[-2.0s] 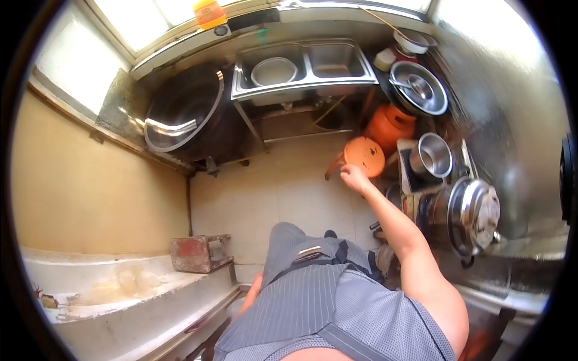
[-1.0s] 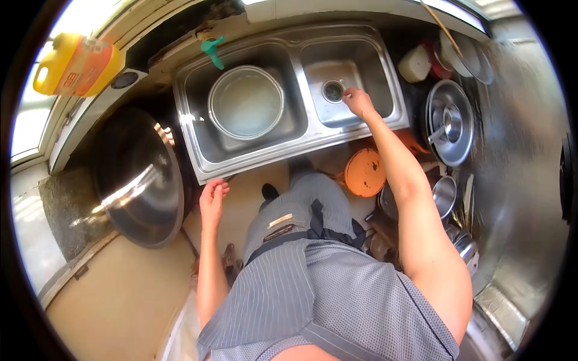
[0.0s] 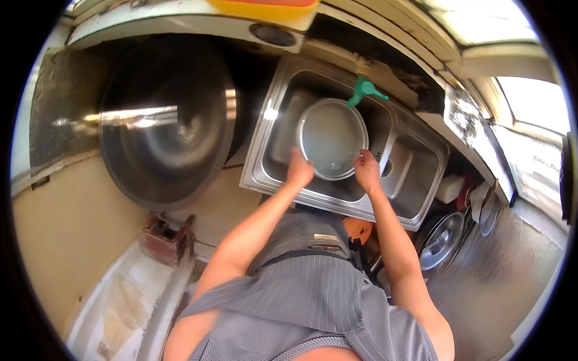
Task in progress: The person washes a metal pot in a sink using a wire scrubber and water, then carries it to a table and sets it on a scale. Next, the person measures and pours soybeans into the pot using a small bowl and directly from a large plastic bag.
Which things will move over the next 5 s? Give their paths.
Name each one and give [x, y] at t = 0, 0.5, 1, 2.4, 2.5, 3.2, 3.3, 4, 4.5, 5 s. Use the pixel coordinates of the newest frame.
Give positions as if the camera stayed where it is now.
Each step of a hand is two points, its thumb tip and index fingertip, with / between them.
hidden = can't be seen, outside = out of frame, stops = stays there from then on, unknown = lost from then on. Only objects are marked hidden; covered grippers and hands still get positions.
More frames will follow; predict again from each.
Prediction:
steel wire scrubber: [462, 117] [462, 117] [464, 116] [312, 129] [323, 125] [311, 142] [310, 132] [303, 130] [350, 145] [321, 176]
left hand: [307, 160]/[299, 152] [300, 159]/[295, 149] [301, 155]/[298, 144] [298, 156]/[293, 147] [298, 155]/[293, 146] [299, 156]/[293, 146] [298, 157]/[293, 148] [302, 151]/[300, 143] [302, 140]/[300, 129] [296, 146]/[297, 135]
right hand: [355, 159]/[361, 152] [454, 152]/[460, 145] [471, 150]/[478, 139] [311, 133]/[312, 132] [321, 128]/[322, 128] [311, 146]/[311, 145] [311, 136]/[310, 136] [304, 128]/[302, 128] [351, 153]/[349, 151] [327, 177]/[321, 176]

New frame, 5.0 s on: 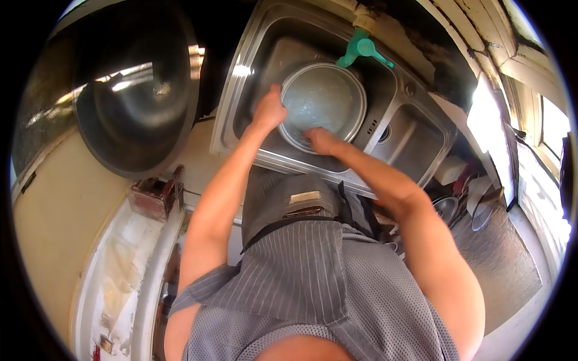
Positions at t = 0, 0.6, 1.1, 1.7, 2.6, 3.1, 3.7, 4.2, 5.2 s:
steel wire scrubber: [307, 136] [287, 100] [330, 104] [318, 86] [322, 121] [340, 125] [302, 138] [315, 134] [288, 105]
right hand: [311, 140]/[305, 137] [283, 105]/[282, 101] [328, 112]/[330, 109] [317, 92]/[318, 90] [324, 133]/[323, 131] [342, 139]/[338, 137] [306, 143]/[298, 139] [318, 140]/[314, 138] [286, 115]/[284, 114]

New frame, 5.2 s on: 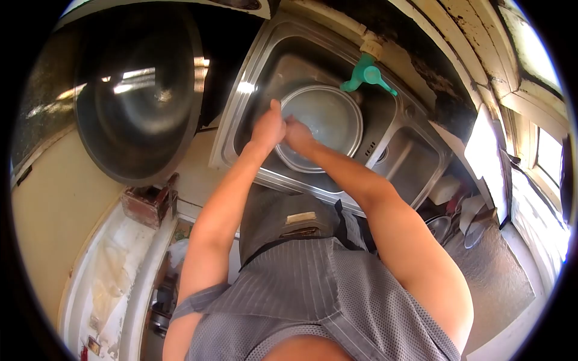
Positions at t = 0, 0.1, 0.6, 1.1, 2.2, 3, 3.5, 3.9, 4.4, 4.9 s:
steel wire scrubber: [288, 123] [289, 110] [299, 140] [311, 134] [329, 157] [302, 105] [300, 103] [310, 154] [332, 102] [286, 114]
right hand: [285, 132]/[284, 131] [289, 117]/[289, 116] [299, 151]/[298, 149] [312, 146]/[312, 139] [336, 163]/[328, 159] [298, 99]/[297, 96] [291, 105]/[294, 99] [320, 158]/[310, 153] [336, 117]/[337, 115] [278, 120]/[275, 117]

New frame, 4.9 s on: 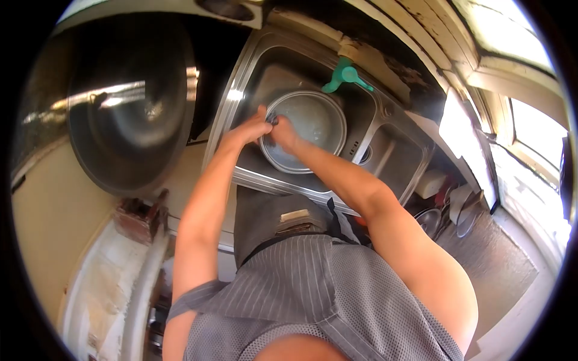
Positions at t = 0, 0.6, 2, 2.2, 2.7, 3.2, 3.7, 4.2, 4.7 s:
metal pot: [303, 132] [304, 131] [304, 132] [303, 132] [305, 134] [311, 141] [315, 156] [317, 182] [325, 209]
steel wire scrubber: [273, 120] [309, 126] [330, 132] [322, 137] [340, 150] [374, 180] [384, 184] [372, 180] [369, 181]
left hand: [269, 131]/[264, 111] [266, 132]/[262, 116] [266, 135]/[264, 122] [266, 136]/[263, 122] [269, 137]/[268, 126] [287, 136]/[283, 128] [306, 151]/[297, 147] [310, 191]/[300, 190] [312, 233]/[305, 239]
right hand: [265, 126]/[263, 123] [311, 130]/[311, 128] [329, 130]/[333, 127] [322, 137]/[323, 134] [346, 159]/[348, 152] [378, 186]/[381, 178] [386, 186]/[386, 183] [374, 182]/[375, 179] [369, 184]/[373, 182]

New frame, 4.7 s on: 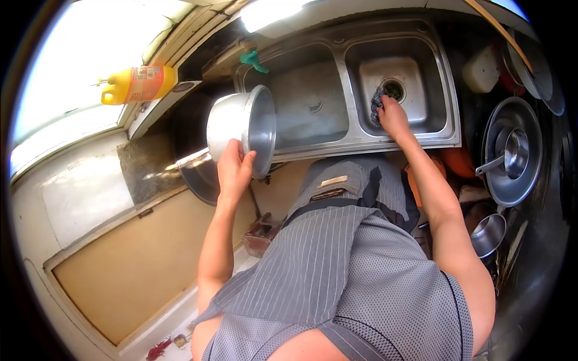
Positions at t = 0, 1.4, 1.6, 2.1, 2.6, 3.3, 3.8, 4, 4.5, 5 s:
metal pot: [242, 130] [264, 114] [266, 112] [273, 108] [267, 109] [279, 106] [286, 101] [269, 98] [277, 96] [274, 92]
left hand: [253, 153]/[241, 155] [242, 109]/[245, 113] [244, 107]/[246, 111] [250, 103]/[250, 109] [247, 107]/[248, 112] [239, 108]/[239, 110] [258, 113]/[265, 114] [264, 131]/[281, 135] [269, 117]/[272, 110] [272, 124]/[282, 125]
right hand: [380, 108]/[383, 103] [249, 64]/[250, 60] [241, 67]/[247, 64] [283, 66]/[288, 65] [285, 66]/[282, 73] [310, 73]/[315, 65] [300, 90]/[309, 89] [281, 102]/[295, 103] [277, 71]/[296, 74] [275, 111]/[287, 117]

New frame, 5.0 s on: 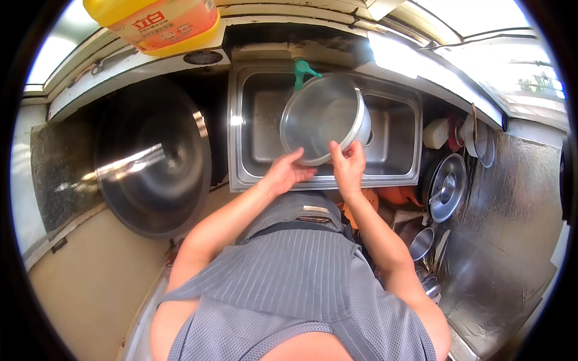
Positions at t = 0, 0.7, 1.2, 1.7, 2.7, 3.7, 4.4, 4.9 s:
metal pot: [324, 120] [321, 124] [332, 123] [352, 143] [340, 152] [319, 132] [329, 149] [355, 149]
left hand: [302, 152]/[308, 155] [283, 116]/[282, 111] [285, 89]/[293, 92] [276, 89]/[278, 84] [281, 83]/[278, 75] [308, 71]/[298, 68] [336, 167]/[323, 161] [362, 213]/[357, 218]
right hand: [334, 143]/[342, 152] [349, 137]/[353, 146] [340, 157]/[346, 164] [344, 180]/[356, 188] [370, 172]/[372, 187] [353, 134]/[353, 142] [348, 133]/[340, 135] [311, 125]/[302, 127]

